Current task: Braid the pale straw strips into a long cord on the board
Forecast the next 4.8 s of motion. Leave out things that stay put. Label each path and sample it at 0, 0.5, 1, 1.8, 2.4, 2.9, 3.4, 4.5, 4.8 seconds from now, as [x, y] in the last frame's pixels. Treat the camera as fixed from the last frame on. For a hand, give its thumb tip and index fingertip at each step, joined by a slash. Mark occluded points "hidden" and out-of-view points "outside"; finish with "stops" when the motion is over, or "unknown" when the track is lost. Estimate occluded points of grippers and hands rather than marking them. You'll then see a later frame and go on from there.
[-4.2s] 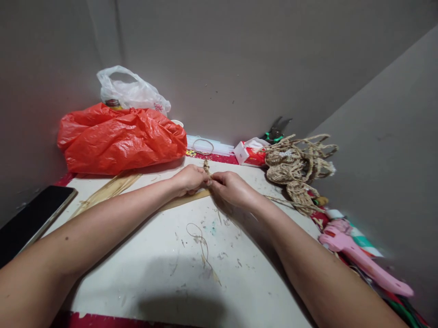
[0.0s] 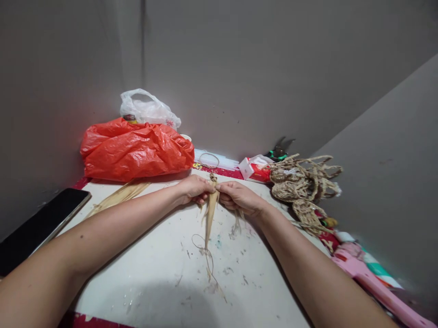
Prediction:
long pale straw strip: [210, 216] [209, 216] [153, 113] [181, 207] [172, 209] stops
left hand: [217, 191]/[211, 191] [218, 189]/[214, 190] [216, 82]/[211, 84] [217, 191]/[210, 188] [215, 180]/[209, 183] [212, 188]/[208, 189] [217, 187]/[214, 185] stops

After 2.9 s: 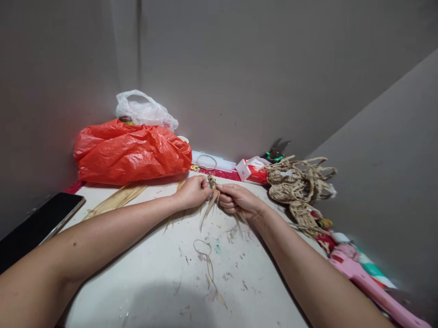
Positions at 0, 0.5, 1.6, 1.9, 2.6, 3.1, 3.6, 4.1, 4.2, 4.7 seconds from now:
left hand: [210, 191]/[206, 192] [215, 190]/[213, 188] [216, 191]/[212, 187] [216, 193]/[212, 189] [213, 193]/[210, 193] [211, 191]/[211, 194] [213, 192]/[213, 196] stops
right hand: [217, 186]/[229, 197] [214, 188]/[219, 196] [216, 187]/[224, 197] [217, 187]/[221, 196] [219, 191]/[221, 198] [217, 190]/[218, 198] [213, 195]/[215, 203] [213, 197]/[218, 206] [211, 198]/[215, 206] [213, 196]/[226, 200]

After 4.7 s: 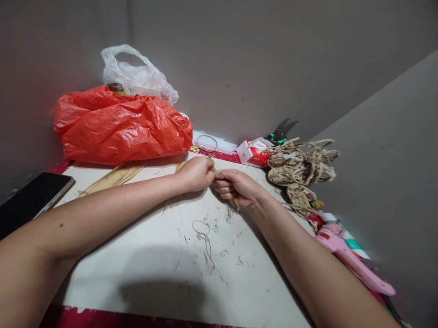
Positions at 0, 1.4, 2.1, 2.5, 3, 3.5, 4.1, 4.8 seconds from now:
left hand: [209, 173]/[210, 179] [212, 175]/[211, 183] [215, 180]/[208, 180] [215, 179]/[207, 181] [215, 180]/[210, 178] [213, 175]/[207, 172] [214, 174]/[212, 177] [211, 186]/[214, 183]
right hand: [213, 178]/[227, 181] [212, 180]/[216, 187] [214, 184]/[215, 191] [220, 183]/[223, 191] [209, 191]/[213, 201] [222, 164]/[225, 176] [213, 174]/[224, 182] [210, 180]/[223, 184]

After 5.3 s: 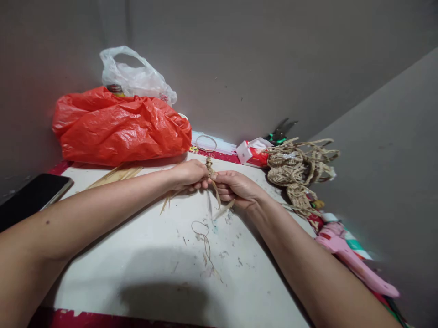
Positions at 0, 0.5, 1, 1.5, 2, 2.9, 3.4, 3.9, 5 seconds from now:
long pale straw strip: [168, 197] [168, 197] [168, 197] [168, 197] [168, 197] [168, 197] hidden hidden [175, 176]
left hand: [211, 176]/[208, 182] [214, 180]/[207, 186] [213, 180]/[207, 183] [215, 178]/[204, 176] [216, 177]/[211, 183] [210, 193]/[211, 195] [213, 168]/[209, 174] [215, 178]/[209, 185] [209, 184]/[208, 180]
right hand: [210, 179]/[215, 183] [209, 185]/[213, 191] [214, 184]/[213, 193] [205, 211]/[215, 223] [209, 172]/[215, 186] [208, 181]/[226, 187] [215, 175]/[221, 180] [210, 182]/[214, 190] [175, 164]/[179, 162]

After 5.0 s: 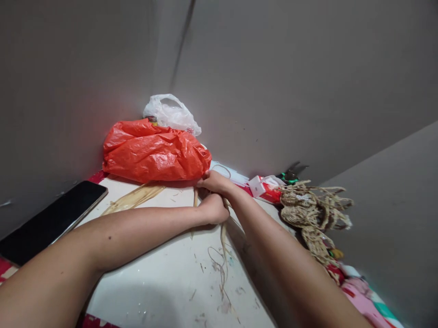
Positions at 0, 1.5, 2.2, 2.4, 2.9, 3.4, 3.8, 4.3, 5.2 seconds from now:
long pale straw strip: [196, 199] [223, 263] [234, 257] [231, 268] [225, 262] [222, 262] [220, 259] [235, 236] [232, 255]
left hand: [228, 212]/[229, 208] [230, 208]/[231, 215] [234, 206]/[231, 213] [233, 206]/[232, 213] [231, 206]/[231, 213] [233, 208]/[232, 214] [233, 206]/[232, 212] stops
right hand: [196, 187]/[200, 186] [227, 222]/[238, 220] [236, 221]/[241, 229] [231, 228]/[239, 234] [229, 219]/[234, 226] [229, 219]/[236, 229] [232, 222]/[240, 228] [249, 209]/[252, 214] [231, 216]/[235, 229]

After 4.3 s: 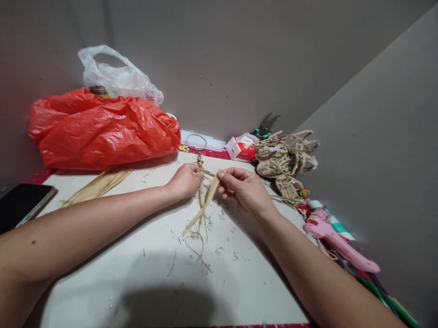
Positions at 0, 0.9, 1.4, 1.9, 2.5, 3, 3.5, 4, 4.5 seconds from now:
long pale straw strip: [207, 204] [206, 223] [219, 192] [424, 109] [203, 210] [223, 215] [212, 229] [232, 241] [227, 213]
tapered thin straw strip: hidden hidden hidden hidden hidden hidden [210, 244] [210, 265] [210, 265]
right hand: [216, 174]/[221, 178] [198, 187]/[204, 198] [237, 160]/[238, 164] [381, 127]/[387, 128] [207, 222]/[221, 229] [206, 193]/[210, 193] [202, 203]/[210, 200] [198, 213]/[207, 213] [215, 177]/[219, 177]

